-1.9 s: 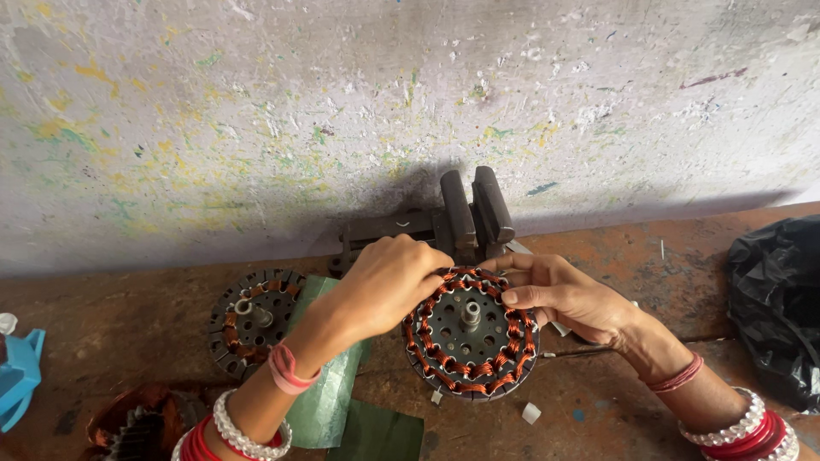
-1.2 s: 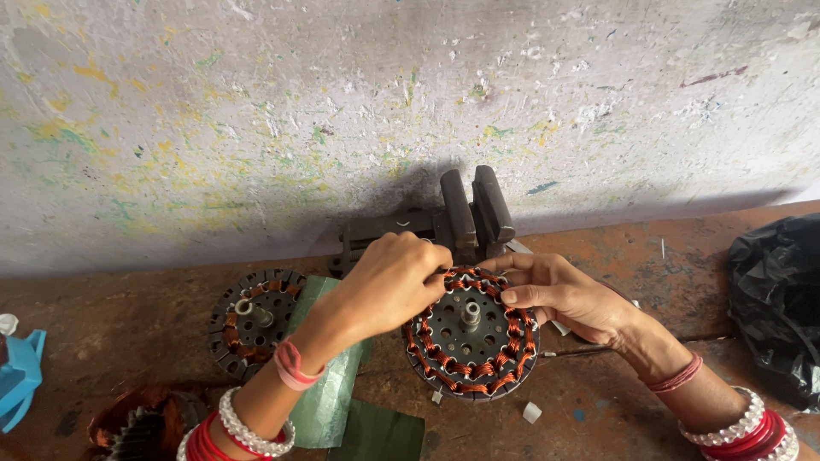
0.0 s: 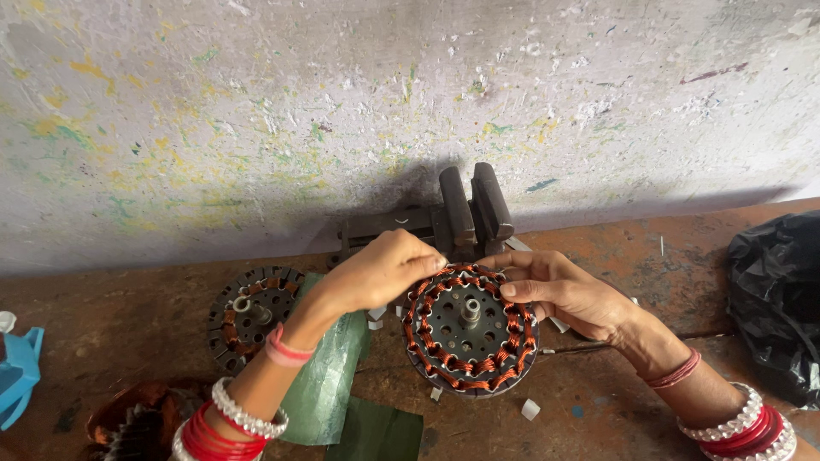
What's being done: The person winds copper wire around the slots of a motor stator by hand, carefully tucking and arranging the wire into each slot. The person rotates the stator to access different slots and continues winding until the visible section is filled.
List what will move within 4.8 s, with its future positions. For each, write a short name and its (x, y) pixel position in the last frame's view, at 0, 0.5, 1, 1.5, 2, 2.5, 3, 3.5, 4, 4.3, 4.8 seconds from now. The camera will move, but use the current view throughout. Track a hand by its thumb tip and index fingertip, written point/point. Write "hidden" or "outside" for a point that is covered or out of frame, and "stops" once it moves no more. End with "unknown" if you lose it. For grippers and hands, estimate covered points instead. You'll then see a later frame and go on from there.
left hand: (440, 263)/(421, 284) (445, 271)/(454, 277) (446, 273)/(453, 278) (451, 270)/(452, 269) (447, 268)/(445, 272) (453, 274)/(463, 275) (447, 272)/(452, 275) (443, 279)/(445, 269) (436, 283)/(447, 270) (436, 282)/(445, 270) (449, 279)/(457, 284)
right hand: (504, 290)/(482, 269) (503, 288)/(478, 271) (500, 287)/(475, 271) (500, 305)/(470, 271) (500, 305)/(469, 272) (499, 292)/(474, 273) (509, 317)/(467, 272) (499, 315)/(466, 276) stops

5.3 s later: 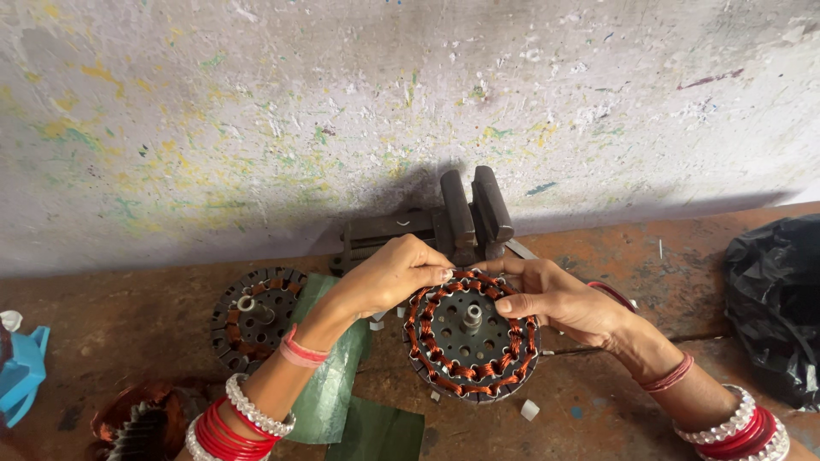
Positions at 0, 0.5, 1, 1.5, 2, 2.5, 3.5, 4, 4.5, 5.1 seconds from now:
round motor stator with two rings of copper coils: (471, 334) (474, 337) (467, 332) (476, 339) (471, 331) (474, 337) (465, 330) (476, 340) (473, 337) (466, 315)
left hand: (451, 277)/(452, 277) (460, 279)/(461, 281) (453, 275)/(454, 270) (455, 280)/(446, 292) (453, 270)/(456, 269) (452, 277)/(452, 283) (445, 269)/(442, 273) (457, 275)/(450, 279) (450, 275)/(446, 276) (411, 282)/(434, 302)
right hand: (496, 308)/(470, 275) (495, 293)/(471, 274) (511, 323)/(467, 277) (502, 299)/(477, 258) (500, 287)/(482, 261) (500, 291)/(480, 275) (520, 324)/(469, 281) (504, 306)/(475, 262) (540, 311)/(480, 267) (515, 286)/(483, 266)

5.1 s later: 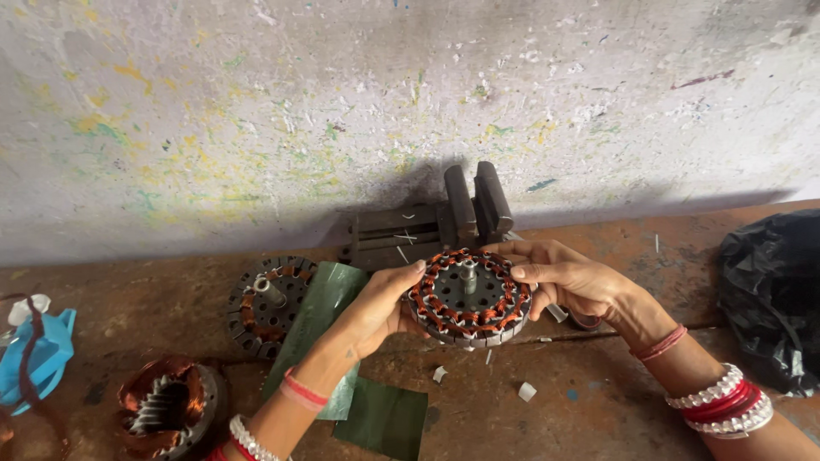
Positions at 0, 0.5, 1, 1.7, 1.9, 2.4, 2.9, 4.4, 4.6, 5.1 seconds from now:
round motor stator with two rings of copper coils: (469, 297) (467, 308) (474, 312) (472, 311) (472, 309) (470, 302) (475, 301) (477, 318) (483, 318) (510, 321)
left hand: (418, 265)/(439, 285) (415, 287)/(436, 301) (419, 306)/(440, 304) (421, 311)/(440, 303) (418, 308)/(439, 303) (416, 301)/(435, 300) (421, 300)/(438, 298) (450, 270)/(464, 259) (462, 275)/(472, 267) (480, 281)/(476, 269)
right hand: (514, 268)/(485, 253) (516, 278)/(486, 262) (514, 275)/(488, 267) (516, 272)/(482, 270) (516, 271)/(484, 268) (511, 263)/(488, 265) (509, 266)/(486, 262) (499, 279)/(479, 261) (500, 273)/(479, 266) (500, 264)/(478, 259)

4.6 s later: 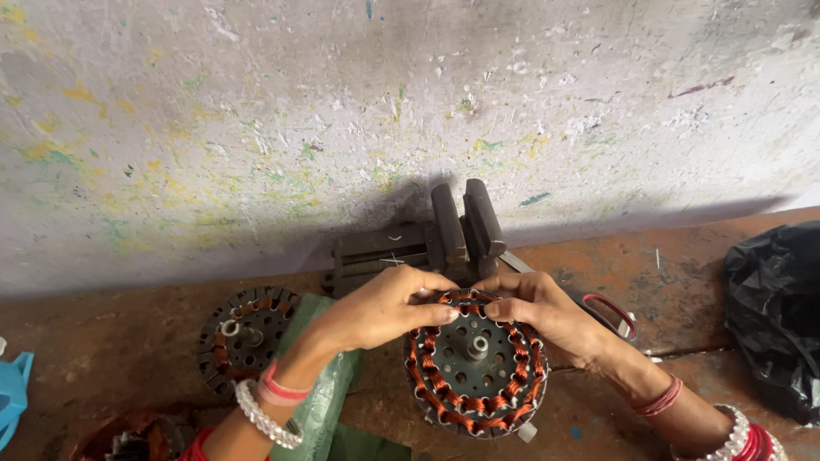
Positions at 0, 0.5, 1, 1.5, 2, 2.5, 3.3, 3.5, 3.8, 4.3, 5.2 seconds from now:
round motor stator with two rings of copper coils: (477, 361) (507, 365) (487, 354) (475, 338) (476, 328) (470, 332) (466, 334) (464, 332) (471, 322) (468, 332) (462, 334)
left hand: (452, 317)/(463, 303) (472, 325)/(467, 308) (446, 308)/(456, 304) (432, 293)/(446, 293) (437, 287)/(442, 285) (434, 290)/(433, 286) (440, 287)/(435, 284) (433, 285)/(431, 283) (438, 284)/(429, 280) (446, 286)/(444, 274) (433, 301)/(408, 282)
right hand: (493, 310)/(471, 299) (493, 299)/(469, 292) (505, 287)/(469, 293) (519, 315)/(501, 311) (517, 304)/(489, 291) (515, 314)/(479, 295) (507, 315)/(476, 302) (506, 315)/(477, 299) (508, 313)/(481, 288) (506, 324)/(483, 292) (501, 293)/(470, 280)

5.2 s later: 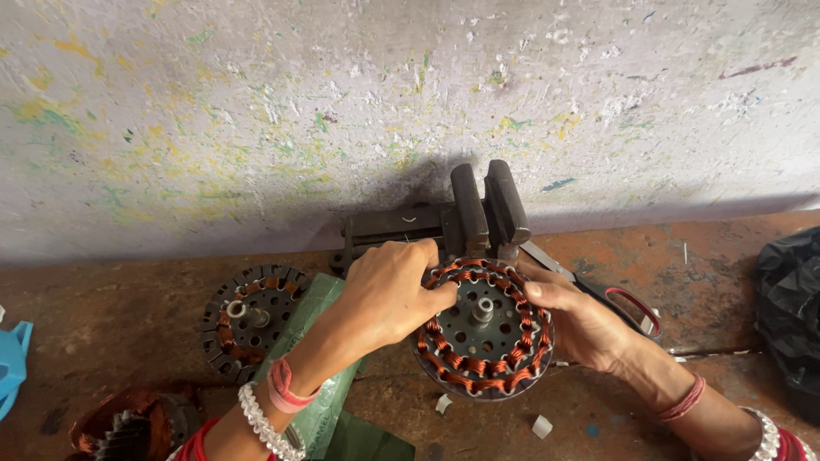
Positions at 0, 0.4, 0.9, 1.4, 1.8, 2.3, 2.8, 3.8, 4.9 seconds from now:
left hand: (453, 292)/(426, 270) (465, 283)/(458, 269) (462, 276)/(451, 268) (476, 281)/(469, 264) (470, 286)/(459, 274) (470, 284)/(457, 287) (465, 288)/(446, 296) (462, 283)/(454, 276) (475, 277)/(473, 256)
right hand: (528, 287)/(490, 270) (519, 317)/(487, 283) (520, 310)/(487, 280) (517, 314)/(485, 283) (519, 317)/(496, 287) (520, 317)/(496, 290) (519, 321)/(495, 290) (517, 314)/(493, 285) (515, 310)/(490, 291)

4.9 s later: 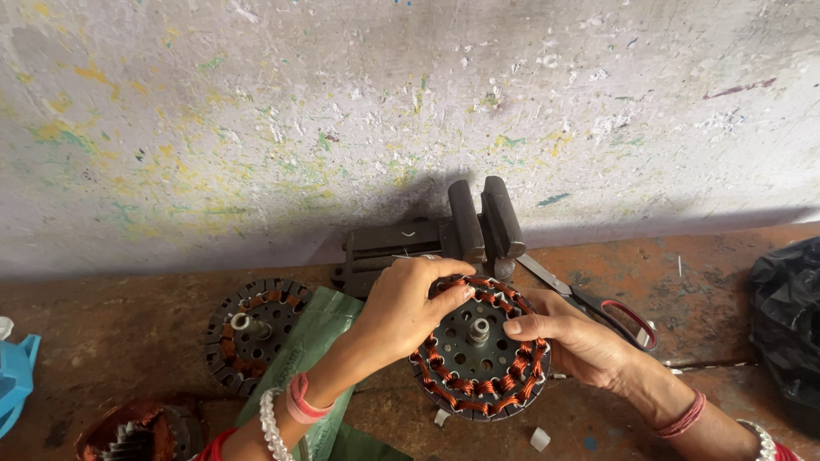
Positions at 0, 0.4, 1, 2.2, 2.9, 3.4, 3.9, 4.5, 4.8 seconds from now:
left hand: (470, 290)/(468, 270) (474, 301)/(465, 284) (469, 289)/(459, 279) (471, 281)/(478, 297) (468, 285)/(476, 299) (470, 291)/(477, 297) (461, 291)/(474, 287) (470, 292)/(481, 288) (457, 287)/(463, 289)
right hand: (509, 322)/(486, 304) (512, 322)/(490, 305) (515, 334)/(492, 307) (513, 338)/(487, 306) (512, 335)/(484, 315) (512, 338)/(484, 311) (513, 314)/(491, 299) (514, 299)/(489, 297) (514, 321)/(490, 313)

